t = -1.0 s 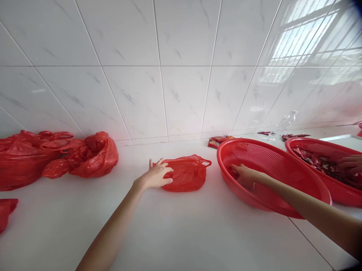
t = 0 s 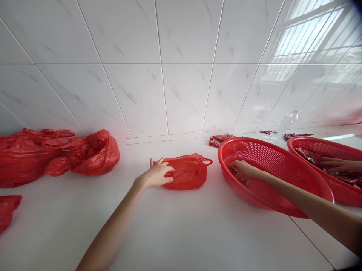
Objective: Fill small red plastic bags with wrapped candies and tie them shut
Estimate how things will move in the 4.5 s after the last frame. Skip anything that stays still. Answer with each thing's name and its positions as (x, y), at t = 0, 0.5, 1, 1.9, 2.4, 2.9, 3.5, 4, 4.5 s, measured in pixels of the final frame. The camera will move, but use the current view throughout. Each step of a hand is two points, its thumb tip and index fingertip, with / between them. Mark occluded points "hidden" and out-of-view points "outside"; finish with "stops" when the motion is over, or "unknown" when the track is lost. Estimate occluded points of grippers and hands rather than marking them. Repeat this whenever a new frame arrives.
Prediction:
handful of wrapped candies: (237, 174) (236, 173) (237, 175) (204, 154) (175, 174) stops

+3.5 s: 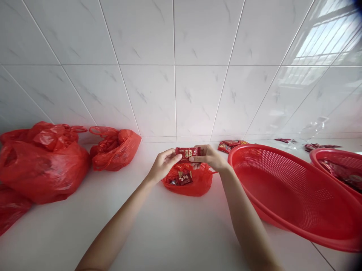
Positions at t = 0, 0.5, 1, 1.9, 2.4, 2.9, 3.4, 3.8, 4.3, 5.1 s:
small red plastic bag: (189, 181) (189, 181) (189, 181) (188, 181) (188, 180) (183, 175) (181, 174) (189, 181) (187, 174) (183, 172)
red and white candy packet: (188, 153) (188, 152) (187, 156) (184, 162) (178, 174) (177, 174) hidden hidden hidden hidden
left hand: (181, 155)/(182, 160) (174, 148)/(183, 154) (180, 163)/(183, 151) (168, 164)/(169, 159) (163, 174)/(165, 170) (156, 149)/(156, 144) (143, 146)/(141, 134) (195, 167)/(192, 144) (190, 127)/(186, 130) (182, 132)/(177, 119)
right hand: (191, 161)/(190, 158) (190, 160)/(189, 157) (193, 165)/(187, 138) (187, 162)/(188, 156) (196, 164)/(196, 156) (207, 164)/(204, 156) (223, 139)/(221, 122) (209, 156)/(201, 131) (196, 158)/(195, 154) (202, 142)/(200, 147)

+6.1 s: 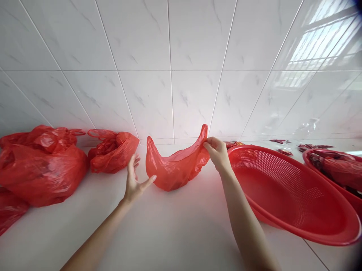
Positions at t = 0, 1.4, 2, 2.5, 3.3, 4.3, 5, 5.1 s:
small red plastic bag: (175, 169) (177, 165) (179, 167) (182, 173) (184, 167) (189, 162) (194, 175) (193, 175)
left hand: (157, 176)/(140, 155) (163, 150)/(154, 130) (194, 137)/(193, 134) (188, 130)/(188, 136) (173, 150)/(171, 154) (171, 136)/(171, 140) (195, 140)/(195, 134) (194, 141)/(190, 134)
right hand: (205, 143)/(203, 144) (201, 147)/(200, 144) (192, 146)/(192, 154) (193, 144)/(187, 150) (209, 135)/(206, 140) (207, 136)/(204, 141) (193, 155)/(201, 158) (192, 159)/(200, 159)

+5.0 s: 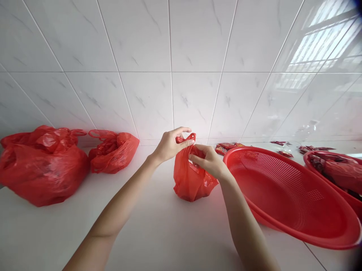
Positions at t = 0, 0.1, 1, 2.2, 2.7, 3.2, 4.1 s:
small red plastic bag: (192, 176) (192, 176) (183, 179) (178, 170) (167, 166) (178, 185) (183, 179)
left hand: (194, 141)/(193, 136) (192, 143)/(189, 136) (187, 153)/(183, 164) (167, 149)/(167, 148) (154, 149)/(154, 149) (187, 155)/(190, 149) (166, 130)/(165, 134)
right hand: (191, 156)/(199, 159) (191, 160)/(198, 161) (193, 159)/(189, 151) (203, 144)/(203, 147) (205, 143)/(204, 146) (191, 147)/(191, 147) (181, 170)/(181, 171)

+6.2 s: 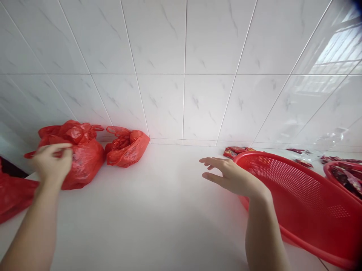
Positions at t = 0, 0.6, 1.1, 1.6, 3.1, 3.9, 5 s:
bundle of crumpled red plastic bags: (127, 148) (130, 146) (128, 143) (128, 144) (138, 148) stops
small red plastic bag: hidden hidden hidden hidden (133, 124) (188, 150) (190, 183)
right hand: (205, 173)/(200, 163) (203, 175)/(198, 165) (202, 176)/(197, 166) (201, 178)/(195, 168) (186, 185)/(180, 174) (209, 145)/(217, 130) (201, 156)/(196, 153)

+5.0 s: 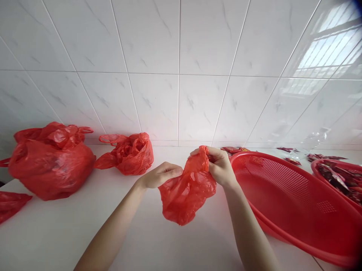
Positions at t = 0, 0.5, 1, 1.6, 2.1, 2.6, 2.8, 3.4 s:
small red plastic bag: (187, 189) (193, 187) (178, 178) (175, 188) (172, 185) (177, 174) (179, 173) (181, 177)
left hand: (182, 170)/(177, 184) (174, 203)/(177, 204) (156, 189)/(167, 162) (168, 184)/(172, 183) (168, 178)/(168, 179) (168, 174)/(172, 165) (167, 175)/(171, 165) (165, 190)/(170, 180)
right hand: (198, 160)/(193, 157) (212, 159)/(203, 151) (203, 188)/(197, 172) unknown

